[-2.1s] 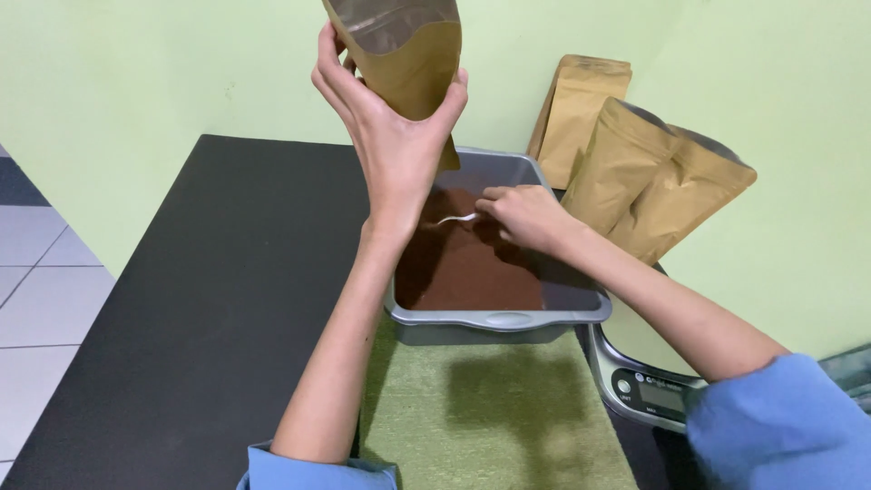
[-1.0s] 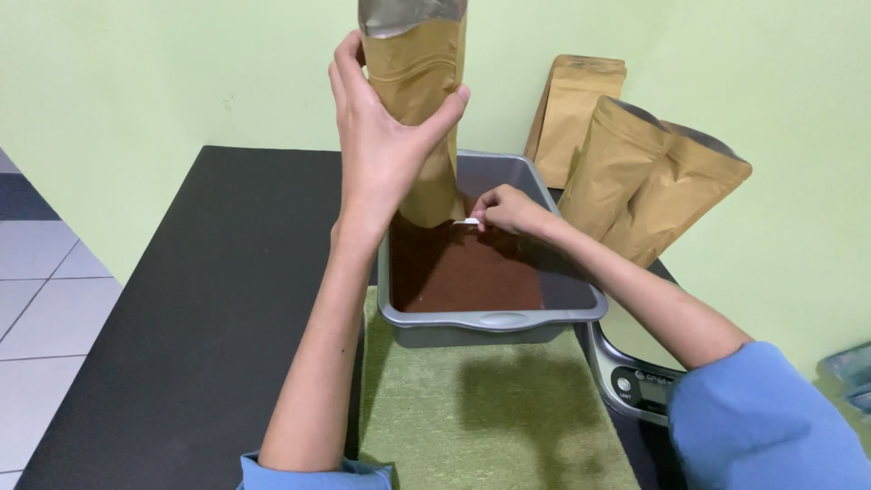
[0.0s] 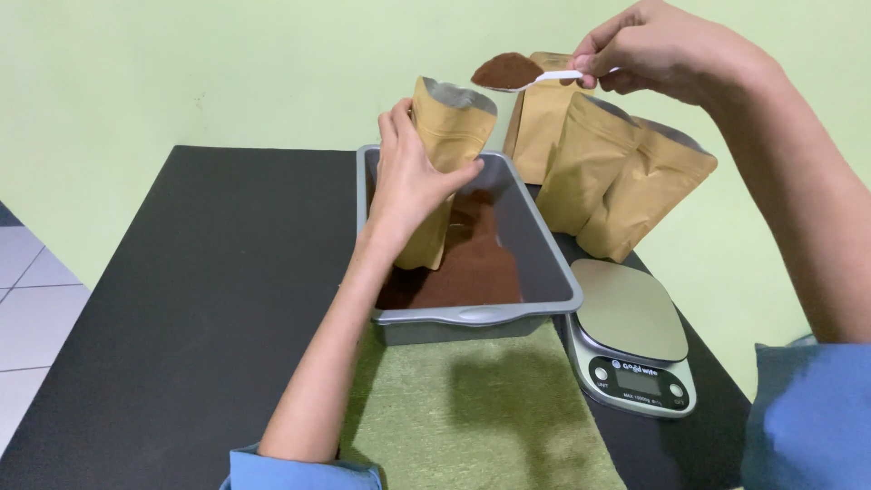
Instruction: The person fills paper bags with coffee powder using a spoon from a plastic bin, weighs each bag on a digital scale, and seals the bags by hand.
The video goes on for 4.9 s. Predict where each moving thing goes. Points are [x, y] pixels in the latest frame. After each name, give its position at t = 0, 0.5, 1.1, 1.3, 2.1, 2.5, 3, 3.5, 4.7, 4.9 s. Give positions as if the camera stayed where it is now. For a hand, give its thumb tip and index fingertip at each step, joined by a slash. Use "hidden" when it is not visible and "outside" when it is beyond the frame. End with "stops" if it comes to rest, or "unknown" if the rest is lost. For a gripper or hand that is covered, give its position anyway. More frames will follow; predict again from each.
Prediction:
open brown paper pouch with foil lining: [440, 163] [436, 159] [395, 103] [394, 104] [404, 123] [431, 161] [448, 165] [403, 115] [386, 102] [400, 119]
white plastic spoon: [555, 75] [487, 90] [491, 239] [452, 238] [509, 181] [569, 97] [485, 112] [545, 172] [464, 226] [507, 202]
left hand: [484, 162]/[417, 103] [478, 157]/[410, 97] [436, 96]/[337, 44] [438, 95]/[338, 42] [446, 115]/[360, 61] [470, 163]/[409, 99] [484, 173]/[423, 103] [442, 108]/[355, 53] [427, 94]/[330, 41] [438, 109]/[349, 55]
right hand: [587, 74]/[578, 85] [542, 75]/[510, 83] [500, 241]/[504, 237] [464, 235]/[466, 240] [530, 180]/[521, 190] [592, 96]/[585, 106] [521, 103]/[501, 108] [582, 173]/[564, 183] [483, 221]/[474, 232] [525, 198]/[520, 212]

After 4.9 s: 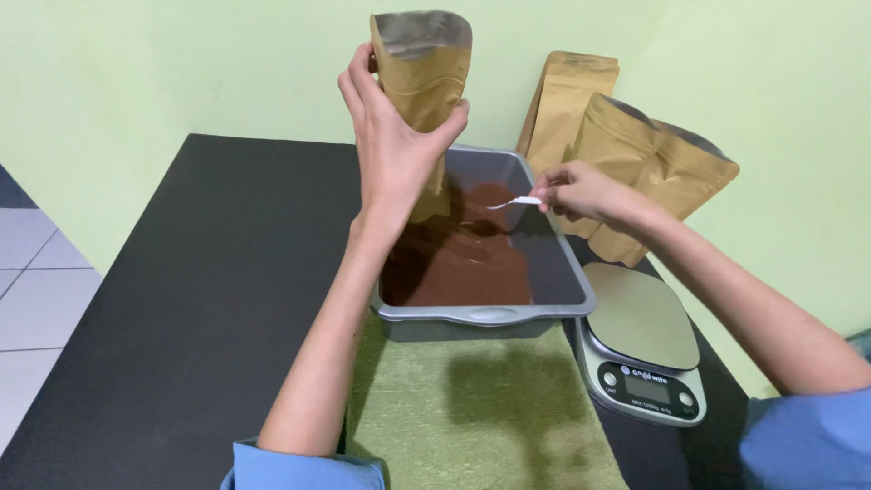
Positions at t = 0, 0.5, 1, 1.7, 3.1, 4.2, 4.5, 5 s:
open brown paper pouch with foil lining: [425, 112] [455, 161] [467, 162] [421, 99] [456, 155] [430, 113] [423, 103] [424, 106]
white plastic spoon: [525, 200] [618, 93] [509, 106] [499, 238] [584, 127] [577, 172] [511, 268] [438, 245]
left hand: [464, 103]/[377, 46] [496, 162]/[431, 96] [508, 170]/[449, 99] [464, 94]/[371, 38] [498, 152]/[427, 91] [470, 103]/[385, 50] [462, 95]/[375, 40] [467, 99]/[377, 43]
right hand: [543, 197]/[538, 211] [639, 96]/[635, 108] [548, 97]/[538, 102] [507, 239]/[518, 239] [603, 128]/[599, 140] [628, 171]/[604, 180] [518, 254]/[525, 261] [453, 238]/[446, 255]

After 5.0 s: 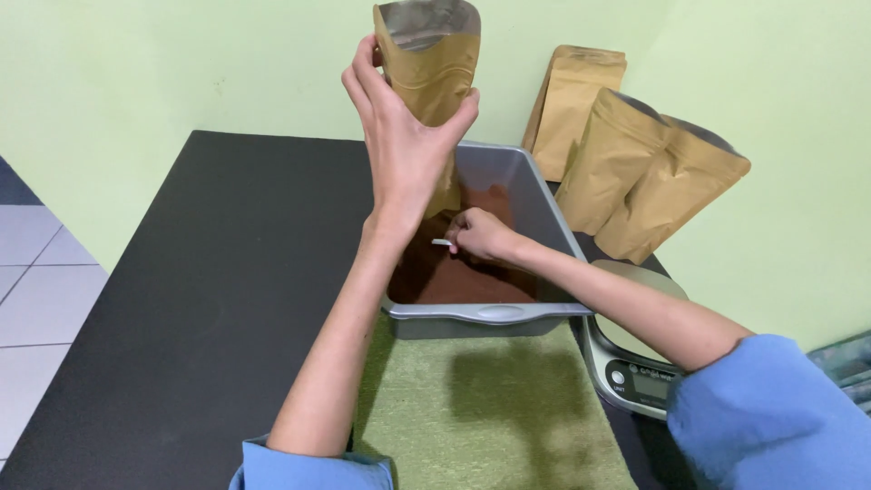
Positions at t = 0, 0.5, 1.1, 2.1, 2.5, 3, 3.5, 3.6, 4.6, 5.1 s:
open brown paper pouch with foil lining: [431, 102] [423, 100] [467, 161] [423, 98] [422, 102] [428, 107] [442, 137] [443, 141] [460, 162] [428, 108]
white plastic spoon: [442, 242] [500, 212] [615, 81] [544, 214] [470, 238] [447, 226] [543, 158] [557, 142] [551, 64] [508, 245]
left hand: [475, 95]/[384, 39] [465, 90]/[374, 33] [512, 157]/[445, 97] [463, 90]/[376, 35] [464, 91]/[374, 35] [471, 95]/[383, 39] [483, 126]/[407, 71] [483, 131]/[411, 77] [504, 157]/[441, 100] [464, 96]/[383, 42]
right hand: [458, 236]/[450, 252] [522, 214]/[512, 221] [647, 84]/[639, 93] [573, 210]/[558, 216] [483, 226]/[483, 237] [465, 225]/[457, 237] [561, 162]/[556, 170] [579, 148]/[573, 156] [591, 50]/[589, 59] [524, 233]/[531, 238]

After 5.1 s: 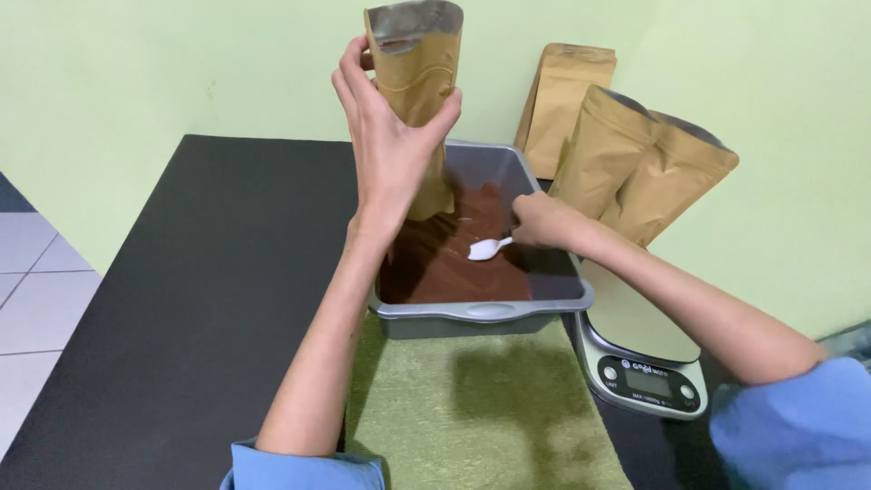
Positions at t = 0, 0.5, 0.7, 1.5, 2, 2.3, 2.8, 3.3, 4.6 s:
open brown paper pouch with foil lining: [421, 106] [423, 111] [424, 112] [440, 153] [451, 161] [448, 163] [416, 131] [418, 128] [453, 164]
white plastic spoon: [505, 242] [522, 209] [531, 193] [574, 112] [521, 83] [525, 67] [510, 242] [434, 241] [508, 97]
left hand: [456, 93]/[373, 40] [463, 99]/[378, 44] [466, 100]/[379, 43] [482, 153]/[408, 83] [492, 155]/[429, 97] [488, 159]/[424, 98] [457, 118]/[378, 64] [459, 115]/[378, 60] [496, 160]/[431, 100]
right hand: [521, 230]/[528, 235] [445, 218]/[449, 223] [441, 216]/[454, 225] [594, 111]/[590, 125] [543, 65]/[541, 88] [560, 58]/[554, 61] [515, 240]/[531, 236] [446, 237]/[444, 252] [525, 85]/[526, 96]

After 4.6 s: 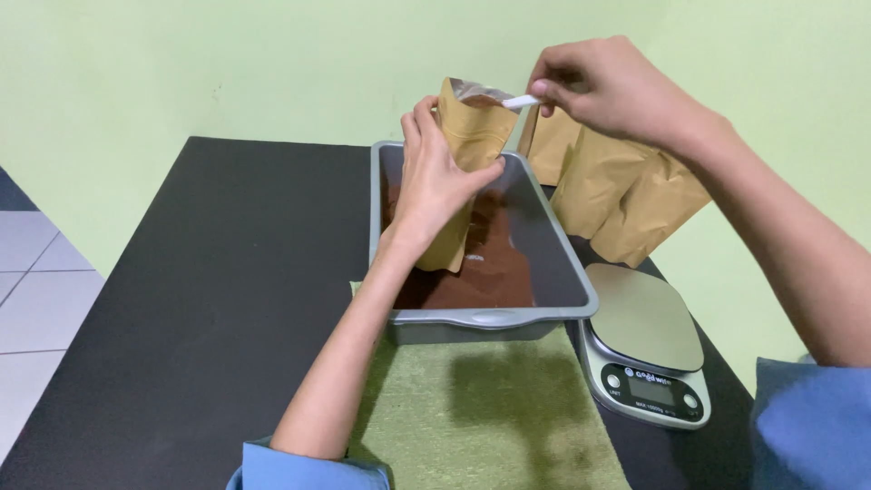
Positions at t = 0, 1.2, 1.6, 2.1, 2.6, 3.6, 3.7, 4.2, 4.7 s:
open brown paper pouch with foil lining: [463, 166] [428, 120] [441, 137] [451, 163] [458, 166] [424, 123] [426, 122] [424, 127] [431, 139]
white plastic spoon: [519, 101] [450, 236] [500, 194] [583, 82] [502, 100] [447, 229] [444, 236] [465, 224] [539, 145]
left hand: [505, 162]/[443, 103] [464, 103]/[386, 57] [478, 124]/[406, 74] [487, 155]/[426, 103] [497, 158]/[439, 105] [459, 106]/[383, 59] [459, 107]/[385, 60] [458, 110]/[386, 65] [469, 123]/[400, 76]
right hand: [536, 89]/[536, 100] [444, 221]/[453, 231] [522, 195]/[511, 202] [611, 85]/[604, 95] [548, 81]/[528, 92] [460, 223]/[457, 223] [461, 229]/[456, 239] [488, 220]/[473, 228] [557, 141]/[552, 156]

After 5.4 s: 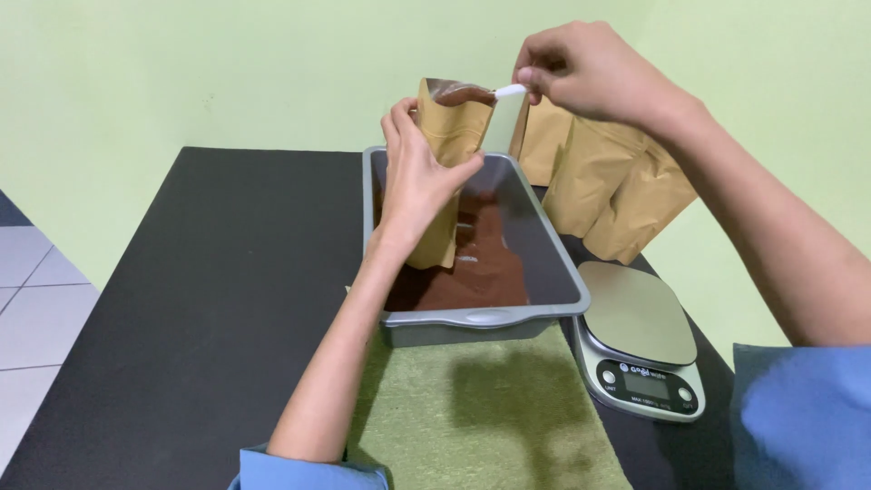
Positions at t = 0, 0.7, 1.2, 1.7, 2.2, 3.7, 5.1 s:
open brown paper pouch with foil lining: [444, 165] [433, 152] [421, 145] [429, 144] [548, 168] [685, 246] [678, 242]
white plastic spoon: [509, 91] [551, 200] [535, 262] [542, 259] stops
left hand: [482, 154]/[426, 107] [468, 138]/[402, 92] [458, 129]/[390, 82] [467, 128]/[398, 77] [629, 189]/[499, 33] [437, 420]/[486, 397] unknown
right hand: [529, 76]/[528, 97] [571, 191]/[574, 194] [551, 250]/[546, 256] [533, 227]/[533, 194] [569, 229]/[585, 258] [712, 277]/[701, 292] [595, 444]/[568, 427]

